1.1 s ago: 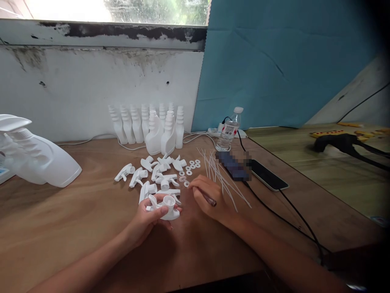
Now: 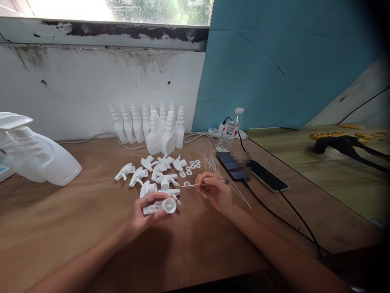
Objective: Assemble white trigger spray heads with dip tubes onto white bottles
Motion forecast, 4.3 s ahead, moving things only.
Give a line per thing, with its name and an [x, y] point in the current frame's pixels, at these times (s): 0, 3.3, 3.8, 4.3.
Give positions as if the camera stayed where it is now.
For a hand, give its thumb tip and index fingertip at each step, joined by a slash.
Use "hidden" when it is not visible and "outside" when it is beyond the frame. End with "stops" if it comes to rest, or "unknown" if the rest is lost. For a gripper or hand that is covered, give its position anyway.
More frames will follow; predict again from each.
clear-handled screwdriver: [208, 183] [205, 183] [200, 177] [203, 138]
white trigger spray head: [162, 207] [168, 197] stops
right hand: [204, 180]/[200, 186] [200, 179]/[197, 184] [202, 170]/[193, 174] [213, 118]/[193, 140]

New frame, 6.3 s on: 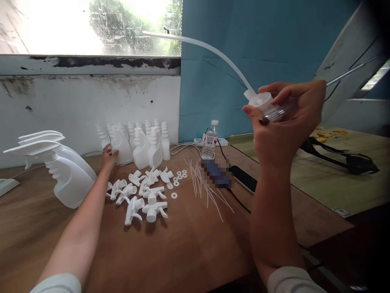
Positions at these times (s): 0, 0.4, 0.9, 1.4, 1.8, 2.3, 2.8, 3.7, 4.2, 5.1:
clear-handled screwdriver: [292, 104] [247, 116] [175, 171] [177, 193] [178, 194] [204, 169] [195, 169] [186, 206] [184, 211] [184, 195]
white trigger spray head: [260, 101] [220, 127] [160, 190] [163, 206] [167, 211] [175, 224] [169, 224] stops
thin translucent dip tube: [207, 47] [226, 54] [185, 122] [192, 168] [191, 170] [200, 166] hidden hidden hidden hidden
right hand: [245, 108]/[275, 105] [221, 118]/[230, 98] [159, 173]/[166, 180] [168, 191]/[170, 198] [168, 192]/[171, 202] [200, 171]/[202, 176] [199, 158]/[191, 169] [171, 202]/[185, 211] [167, 206]/[184, 211] [175, 183]/[183, 195]

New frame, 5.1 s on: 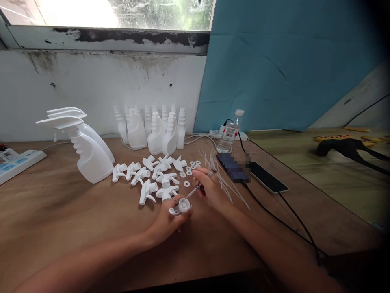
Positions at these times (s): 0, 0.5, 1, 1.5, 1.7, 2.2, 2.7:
clear-handled screwdriver: [201, 184] [199, 185] [198, 188] [197, 186] [196, 186] [205, 171] [209, 169]
white trigger spray head: [182, 207] [186, 214] [185, 211] [183, 208] [182, 207] [186, 219] [190, 220]
left hand: [193, 213]/[189, 212] [198, 222]/[193, 218] [198, 220]/[193, 216] [196, 215]/[193, 211] [196, 213]/[192, 210] [198, 227]/[195, 213] [200, 248]/[197, 212]
right hand: [193, 171]/[200, 184] [192, 172]/[199, 182] [190, 173]/[197, 183] [192, 171]/[197, 181] [191, 172]/[195, 183] [209, 160]/[211, 169] [202, 163]/[205, 173]

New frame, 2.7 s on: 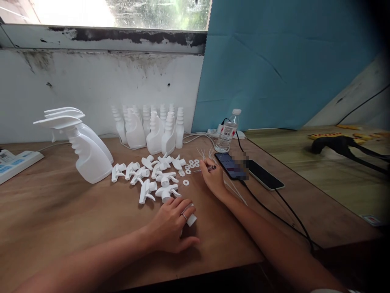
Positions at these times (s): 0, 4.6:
clear-handled screwdriver: [208, 168] [158, 135]
white trigger spray head: [190, 217] [180, 204]
white plastic bottle: [92, 160] [138, 192]
white trigger spray head: [63, 125] [135, 132]
left hand: [201, 245]/[197, 210] [114, 132]/[110, 118]
right hand: [201, 162]/[204, 172] [130, 173]/[143, 149]

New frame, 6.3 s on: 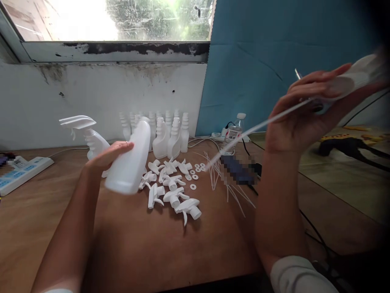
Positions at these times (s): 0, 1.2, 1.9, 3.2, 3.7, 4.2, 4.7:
clear-handled screwdriver: [314, 99] [215, 162] [217, 156] [193, 216] [194, 203] [190, 190] [189, 182]
white plastic bottle: [129, 161] [146, 143] stops
white trigger spray head: [356, 77] [197, 142] [160, 198] [162, 204] [162, 210] stops
thin translucent dip tube: [256, 128] [219, 139] [212, 157] hidden hidden hidden hidden
left hand: [132, 143]/[131, 150] [159, 138]/[171, 139] [157, 186]/[162, 191] [162, 190]/[161, 197] [165, 190]/[163, 201] [167, 192]/[168, 202] [167, 192]/[168, 202]
right hand: [357, 76]/[359, 67] [201, 141]/[200, 153] [207, 157]/[215, 146] [176, 208]/[176, 215] [180, 196]/[182, 209] [182, 184]/[183, 194] [188, 173]/[188, 181]

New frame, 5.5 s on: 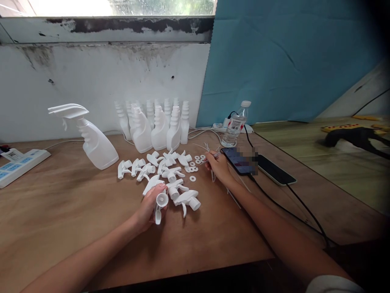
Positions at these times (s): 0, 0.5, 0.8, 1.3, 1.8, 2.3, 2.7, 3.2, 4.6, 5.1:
clear-handled screwdriver: [214, 156] [218, 156] [220, 156] [221, 156] [221, 155] [221, 156] [212, 163] [209, 163] [251, 142] [239, 150]
white trigger spray head: [161, 203] [140, 171] [140, 174] [136, 185] stops
white plastic bottle: [100, 148] [100, 148] [100, 148] [100, 148] [100, 148] [110, 149] [143, 163] [145, 164] [109, 144] [125, 135]
white trigger spray head with dip tube: [72, 112] [72, 112] [72, 112] [72, 112] [72, 112] [134, 117] [196, 165] [204, 168] [238, 140] [232, 144]
left hand: [164, 184]/[165, 196] [139, 170]/[144, 167] [143, 182]/[146, 171] [123, 173]/[120, 163] [104, 161]/[91, 159] [109, 165]/[94, 159] [128, 178]/[133, 182] [130, 181]/[136, 183] [95, 153]/[95, 148] [118, 146]/[116, 142]
right hand: [205, 153]/[206, 160] [209, 153]/[209, 159] [210, 152]/[210, 159] [212, 151]/[212, 158] [211, 150]/[211, 158] [214, 147]/[204, 149] [202, 158]/[194, 158] [193, 168]/[193, 165] [230, 142]/[239, 137] [225, 146]/[231, 140]

